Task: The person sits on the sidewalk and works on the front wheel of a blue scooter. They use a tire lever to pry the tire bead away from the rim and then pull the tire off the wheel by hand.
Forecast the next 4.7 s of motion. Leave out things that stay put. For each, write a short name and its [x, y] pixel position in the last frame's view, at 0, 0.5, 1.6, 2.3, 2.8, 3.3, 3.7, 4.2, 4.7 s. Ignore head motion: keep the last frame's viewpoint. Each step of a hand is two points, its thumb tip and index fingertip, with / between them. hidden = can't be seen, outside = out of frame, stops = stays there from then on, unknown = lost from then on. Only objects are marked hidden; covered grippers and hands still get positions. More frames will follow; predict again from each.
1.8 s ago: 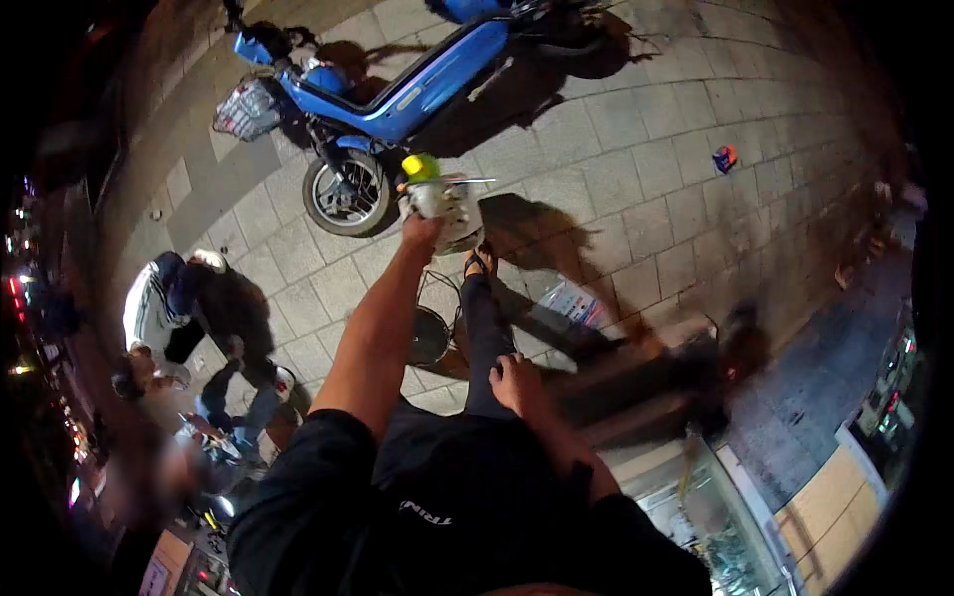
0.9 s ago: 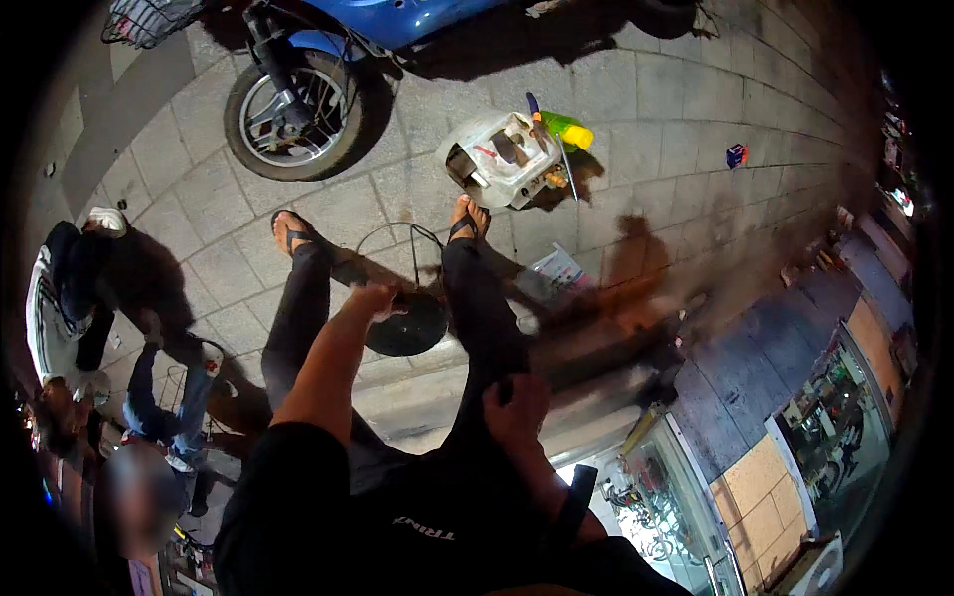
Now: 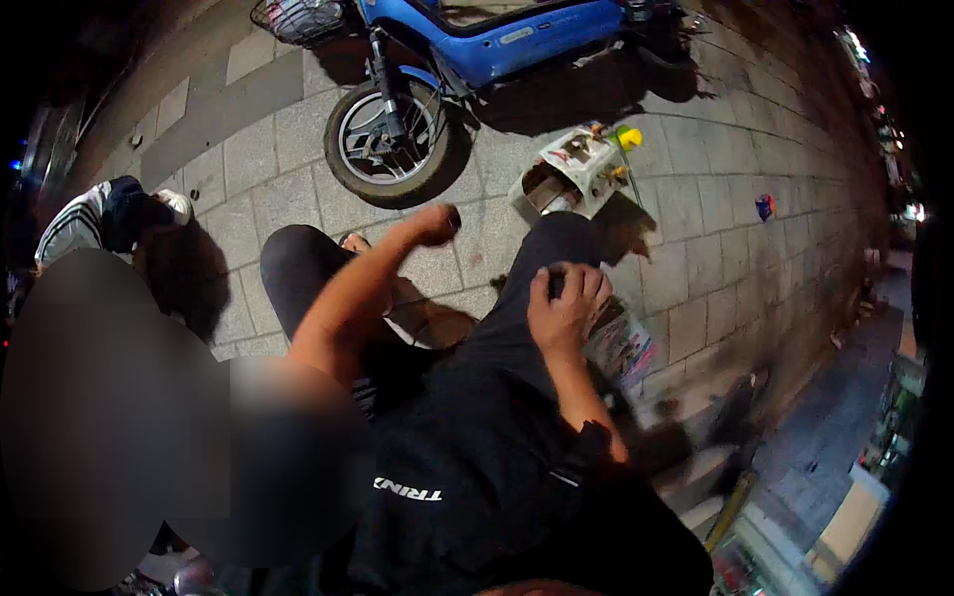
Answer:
small thin metal tool: hidden hidden hidden [428, 130] [433, 122] [438, 128] [441, 132] [446, 138] [461, 138]
left hand: [451, 232]/[451, 226] [304, 183]/[299, 169] [298, 227]/[297, 219] [295, 190]/[297, 193] [341, 190]/[340, 195] [322, 160]/[312, 161] [350, 195]/[334, 205] [325, 161]/[323, 162] [334, 170]/[330, 179]
right hand: [546, 274]/[557, 270] [609, 220]/[603, 221] [599, 169]/[610, 174] [406, 132]/[422, 128] [425, 128]/[428, 120] [450, 146]/[455, 137] [443, 137]/[444, 129] [445, 146]/[446, 135] [450, 147]/[454, 138]

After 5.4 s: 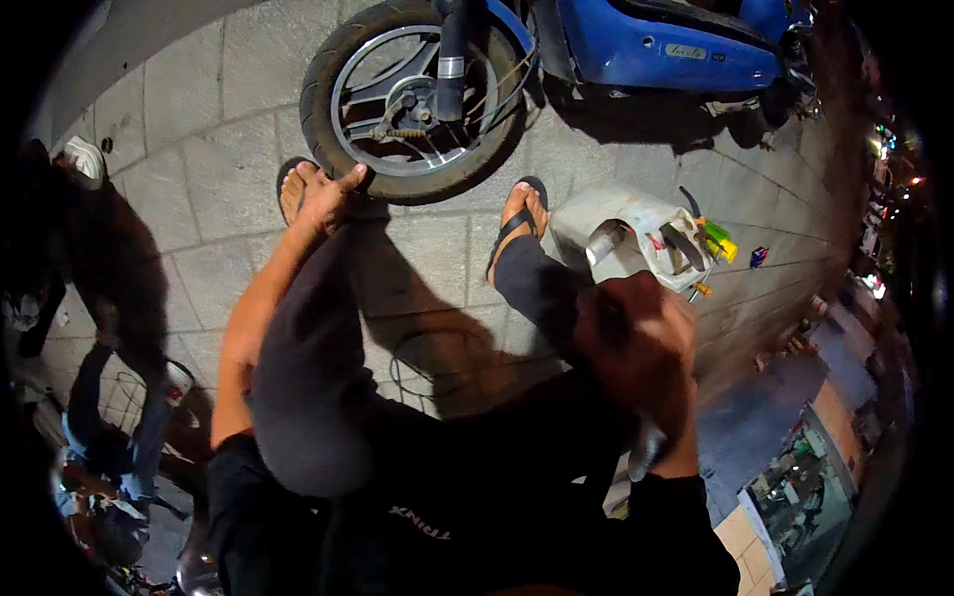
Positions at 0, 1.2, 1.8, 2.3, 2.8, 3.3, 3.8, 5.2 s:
small thin metal tool: hidden [449, 205] [399, 160] [393, 160] [397, 158] hidden hidden hidden
left hand: [362, 170]/[346, 175] [367, 180]/[328, 183] [368, 179]/[340, 171] [364, 185]/[338, 171] [364, 182]/[332, 179] [377, 171]/[369, 157] [397, 163]/[392, 161] [394, 164]/[378, 164]
right hand: [589, 303]/[605, 297] [451, 204]/[459, 205] [401, 153]/[405, 164] [400, 151]/[404, 163] [401, 152]/[411, 165] [399, 151]/[404, 158] [398, 152]/[397, 160] [399, 150]/[408, 169]

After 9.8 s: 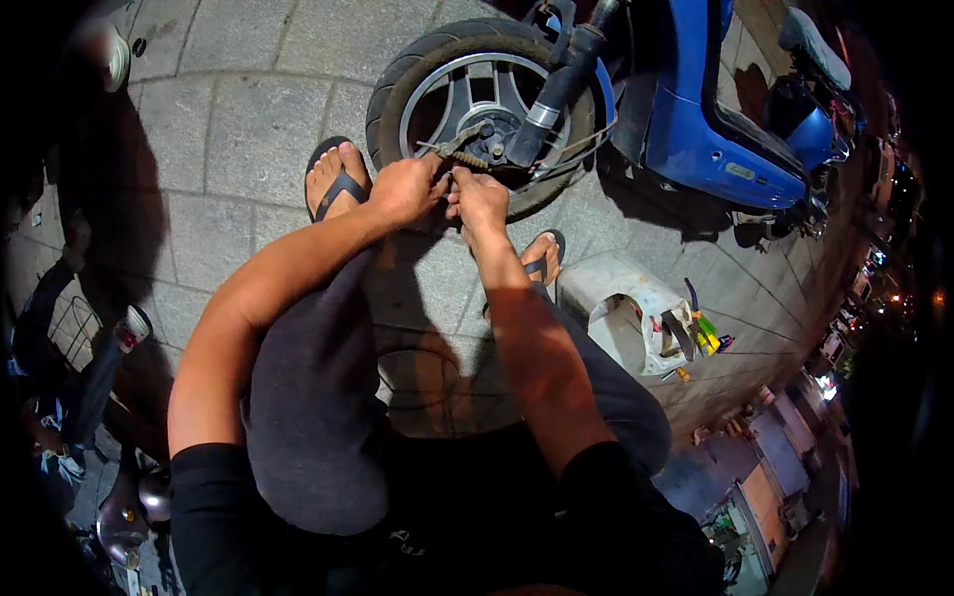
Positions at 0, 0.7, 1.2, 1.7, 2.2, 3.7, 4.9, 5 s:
left hand: [448, 178]/[430, 173] [446, 177]/[433, 174] [437, 188]/[427, 176] [435, 184]/[425, 176] [393, 218]/[401, 201] stops

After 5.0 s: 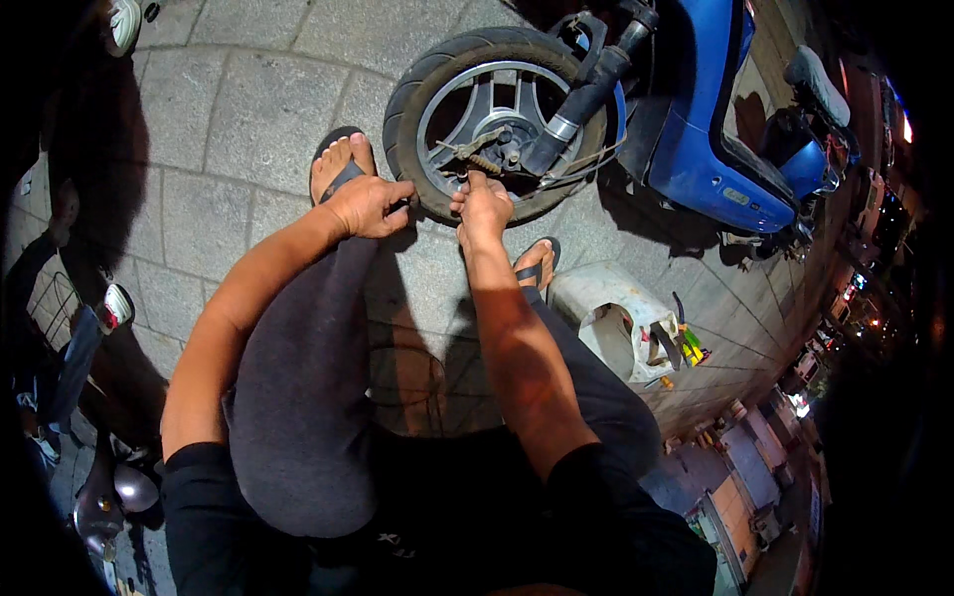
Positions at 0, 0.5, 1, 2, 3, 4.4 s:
left hand: [403, 213]/[403, 200] [403, 214]/[400, 200] [425, 201]/[440, 176] [442, 179]/[440, 175] [454, 178]/[437, 174] [447, 183]/[437, 174]

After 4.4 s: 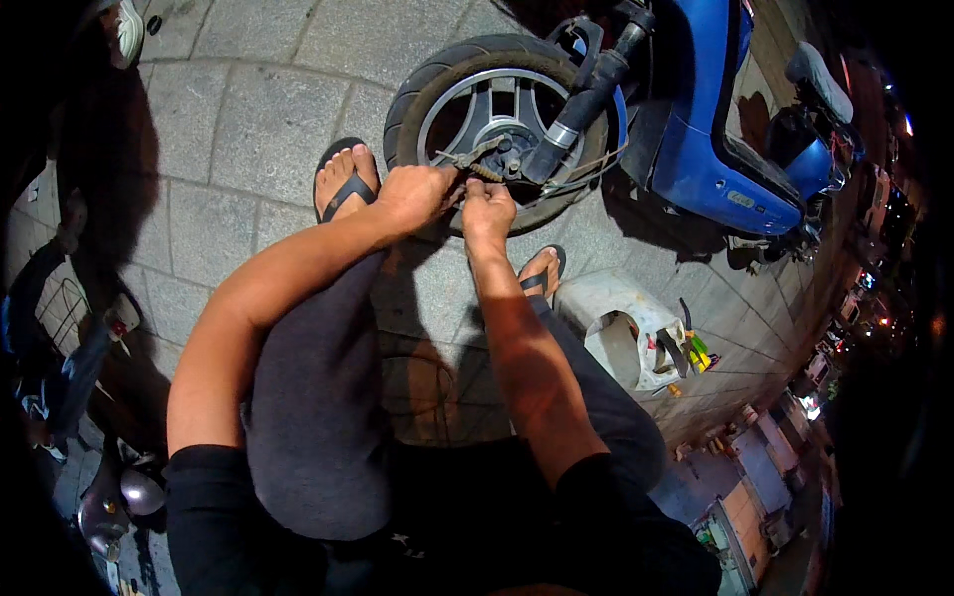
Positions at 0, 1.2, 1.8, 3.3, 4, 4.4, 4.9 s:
left hand: [451, 193]/[441, 185] [402, 219]/[406, 207] [400, 220]/[405, 206] [400, 218]/[406, 206] [394, 215]/[394, 205] [388, 178]/[375, 167] [410, 109]/[390, 86]
right hand: [474, 178]/[474, 185] [469, 178]/[462, 191] [466, 178]/[462, 191] [460, 196]/[464, 187] [490, 223]/[496, 218] [583, 242]/[587, 244] [583, 236]/[588, 235]

